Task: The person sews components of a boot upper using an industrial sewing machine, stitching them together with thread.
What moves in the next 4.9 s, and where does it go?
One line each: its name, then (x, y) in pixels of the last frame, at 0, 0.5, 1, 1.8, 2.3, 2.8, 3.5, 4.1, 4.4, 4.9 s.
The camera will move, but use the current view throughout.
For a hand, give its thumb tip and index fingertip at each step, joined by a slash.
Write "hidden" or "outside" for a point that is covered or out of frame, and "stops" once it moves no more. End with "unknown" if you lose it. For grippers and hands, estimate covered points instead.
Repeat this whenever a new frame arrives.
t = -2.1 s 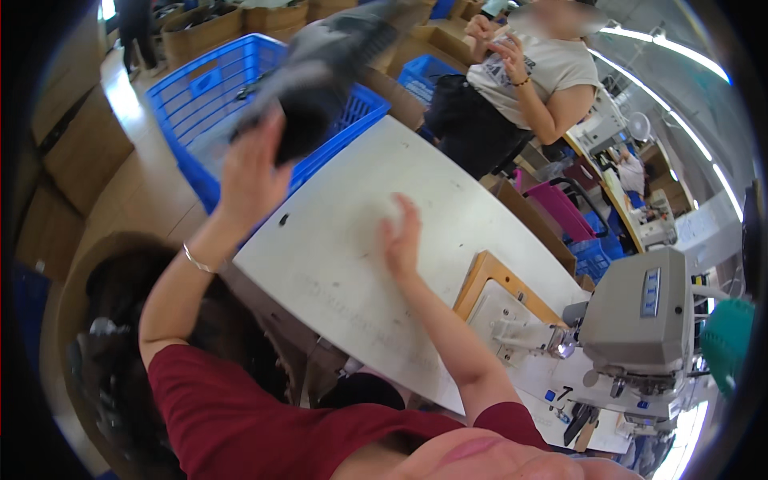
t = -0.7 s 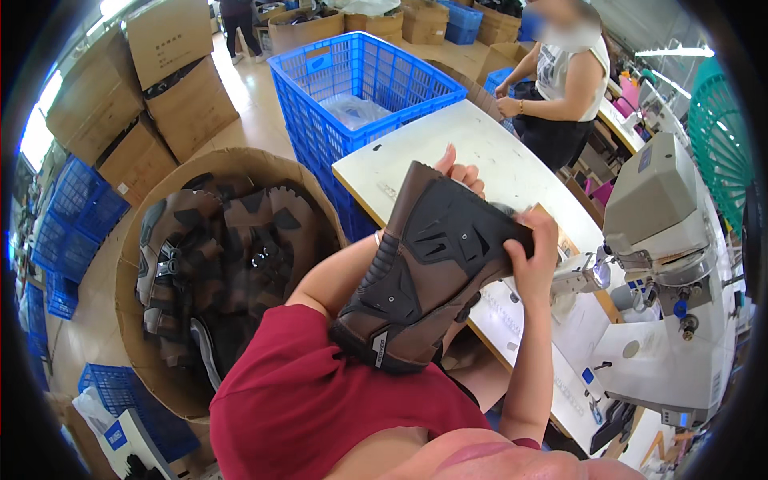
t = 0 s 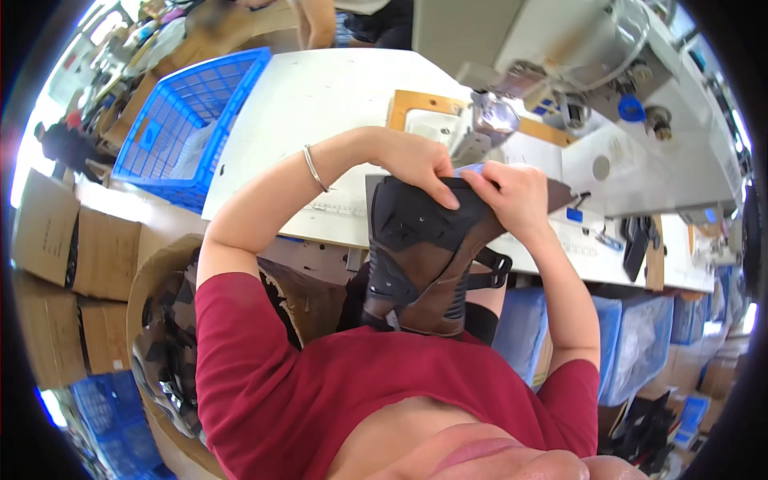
brown and black boot upper: (430, 246) (440, 209) (437, 213) (436, 220) (438, 222) (444, 224) (463, 212) (488, 209) (455, 204) (449, 199)
left hand: (449, 208)/(434, 205) (465, 119)/(461, 125) (465, 113)/(462, 113) (468, 124)/(449, 119) (472, 125)/(463, 117) (474, 122)/(472, 111) (462, 129)/(467, 138) (474, 127)/(477, 128) (469, 128)/(473, 107) (469, 125)/(467, 108)
right hand: (467, 178)/(487, 184) (514, 123)/(543, 128) (520, 131)/(526, 126) (519, 142)/(521, 137) (519, 139)/(523, 131) (520, 139)/(526, 126) (482, 313)/(514, 233) (536, 272)/(538, 225) (481, 274)/(487, 241) (462, 270)/(478, 237)

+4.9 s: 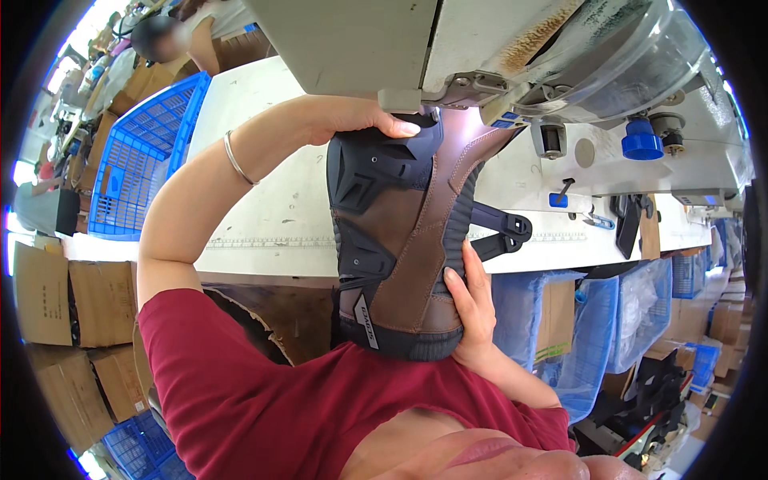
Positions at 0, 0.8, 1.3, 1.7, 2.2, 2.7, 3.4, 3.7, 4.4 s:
brown and black boot upper: (406, 230) (407, 224) (434, 223) (457, 213) (463, 211) (467, 204) (478, 192) (481, 186) (477, 167)
left hand: (417, 139)/(416, 110) (409, 123)/(413, 100) (414, 121)/(415, 109) (411, 132)/(418, 110) (414, 128)/(418, 103) (406, 117)/(415, 98) (405, 106)/(406, 90) (405, 103)/(409, 88) (397, 110)/(408, 106)
right hand: (432, 300)/(442, 269) (435, 286)/(443, 249) (486, 264)/(489, 232) (523, 239)/(520, 210) (525, 227)/(525, 195) (528, 208)/(529, 176) (540, 178)/(541, 145) (596, 201)/(636, 170) (545, 226)/(560, 201)

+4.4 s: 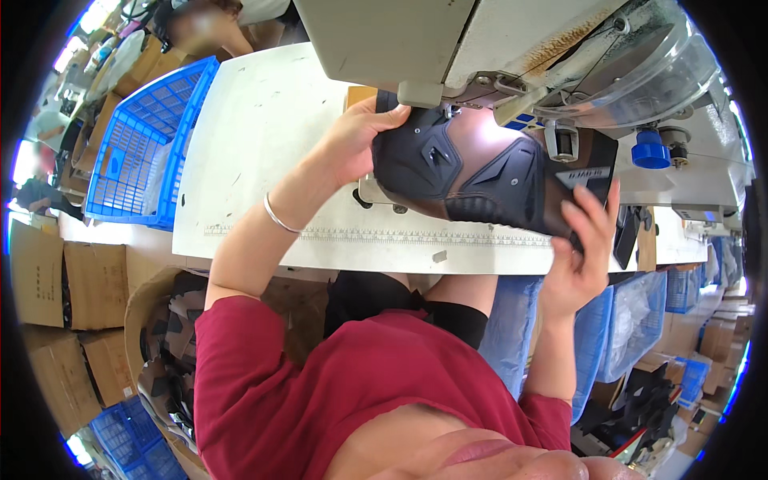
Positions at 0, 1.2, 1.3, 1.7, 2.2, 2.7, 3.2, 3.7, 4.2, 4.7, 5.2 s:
brown and black boot upper: (486, 168) (484, 167) (484, 165) (485, 162) (485, 157) (489, 165) (490, 161) (459, 243) (363, 228) (378, 240) (378, 240)
shiny metal hook cover: hidden hidden hidden hidden hidden hidden hidden hidden (469, 109) (492, 136) (493, 149)
left hand: (409, 106)/(420, 102) (417, 132)/(421, 129) (418, 133)/(422, 130) (422, 139)/(430, 137) (423, 132)/(430, 134) (413, 121)/(418, 121) (414, 113)/(411, 114) (440, 170)/(431, 152) (393, 149)/(384, 150) (364, 310)/(373, 304) (432, 282)/(432, 274)
right hand: (550, 229)/(566, 206) (544, 231)/(565, 213) (547, 226)/(569, 208) (562, 216)/(576, 196) (572, 195)/(586, 174) (725, 245)/(725, 233) (732, 202)/(725, 197) (531, 242)/(526, 211) (465, 264)/(464, 249) (515, 215)/(526, 184) (605, 239)/(607, 229)

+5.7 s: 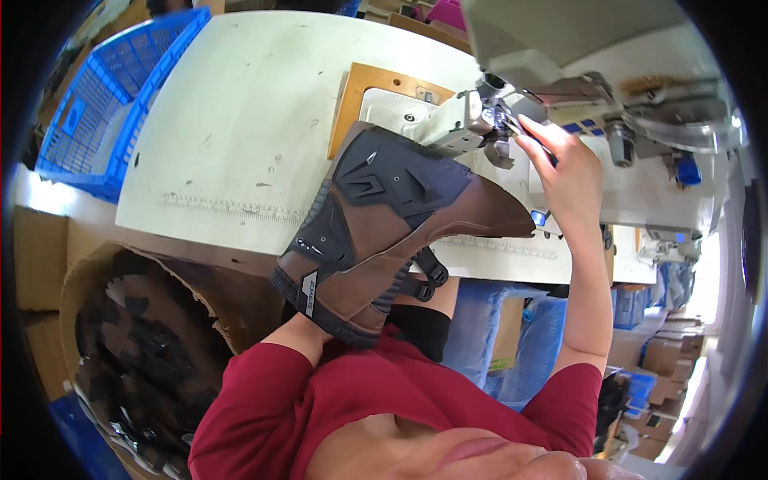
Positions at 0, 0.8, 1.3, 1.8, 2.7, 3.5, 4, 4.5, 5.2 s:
blue-handled thread snips: (523, 130) (525, 131) (515, 126) (540, 147) (670, 223) (600, 337) (640, 318) (694, 234) (680, 233)
silver bobbin: hidden hidden hidden hidden (265, 135) (606, 274) (636, 287) (698, 193) (682, 184)
gold bobbin with dark thread: (683, 180) (683, 180) (683, 180) (683, 180) (680, 182) (580, 280) hidden hidden hidden
left hand: (414, 279)/(415, 271) (405, 288)/(406, 278) (353, 321)/(358, 306) (388, 263)/(405, 229) (283, 147)/(277, 129) (587, 239)/(595, 268) (577, 260)/(581, 268) (577, 388)/(576, 378) (468, 356)/(467, 349)
right hand: (521, 137)/(523, 115) (539, 138)/(510, 109) (520, 135)/(507, 108) (521, 133)/(529, 113) (674, 188)/(694, 183) (586, 313)/(620, 302) (617, 281)/(646, 270) (684, 204)/(701, 188) (669, 196)/(692, 191)

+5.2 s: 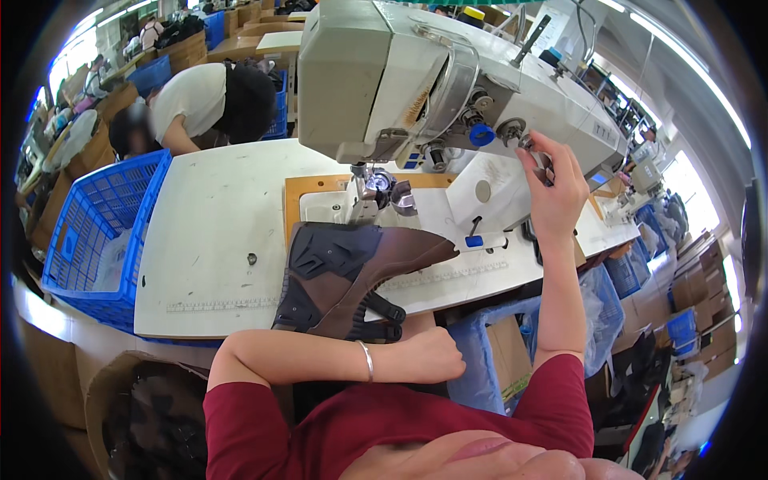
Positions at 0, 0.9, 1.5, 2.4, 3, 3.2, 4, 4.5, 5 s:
blue-handled thread snips: (546, 175) (562, 166) (544, 170) (511, 239) (547, 163) (520, 181) (537, 155) (596, 136) (642, 122)
left hand: (446, 368)/(444, 364) (437, 371)/(424, 363) (457, 333)/(440, 322) (494, 189)/(500, 200) (449, 157)/(466, 173) (464, 160)/(479, 171) (468, 160)/(478, 171) (493, 258)/(494, 259) (486, 268)/(485, 266)
right hand: (525, 157)/(538, 138) (549, 149)/(554, 142) (524, 145)/(528, 145) (490, 220)/(492, 216) (540, 157)/(537, 146) (509, 157)/(509, 158) (524, 143)/(530, 146) (620, 78)/(611, 78) (626, 109)/(621, 107)

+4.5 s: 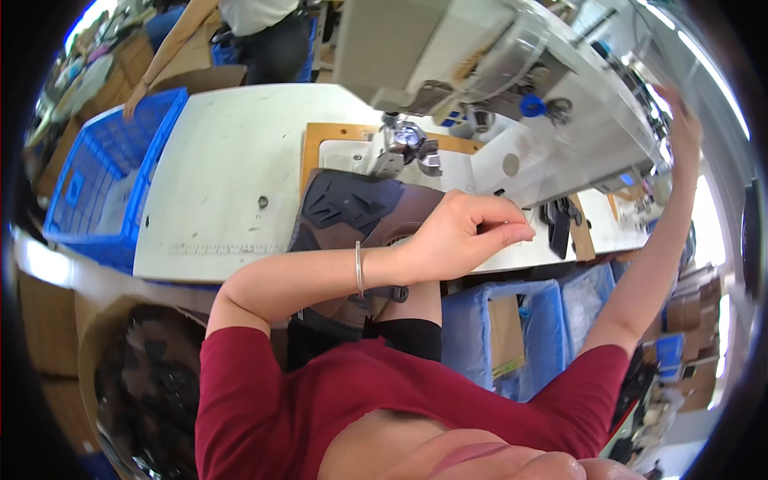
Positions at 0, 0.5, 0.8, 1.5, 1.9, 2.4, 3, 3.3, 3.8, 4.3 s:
blue-handled thread snips: (634, 136) (680, 137) (582, 167) (663, 103) (642, 35) (572, 179) (531, 200) (439, 228) (547, 233) (447, 246)
gold bobbin with dark thread: hidden hidden hidden hidden hidden hidden (427, 220) (409, 213) (415, 229) (419, 243)
left hand: (519, 234)/(520, 234) (511, 242)/(510, 240) (513, 245)/(516, 245) (508, 238)/(509, 239) (519, 245)/(521, 242) (521, 256)/(520, 256) (402, 167)/(446, 172) (363, 166)/(410, 160) (277, 193)/(267, 186) (271, 211)/(264, 199)
right hand: (667, 88)/(657, 85) (667, 119)/(662, 116) (561, 158)/(579, 143) (668, 73)/(632, 61) (612, 31)/(606, 37) (559, 166)/(572, 158) (507, 198)/(512, 180) (412, 227)/(423, 203) (578, 212)/(565, 212) (425, 239)/(423, 236)

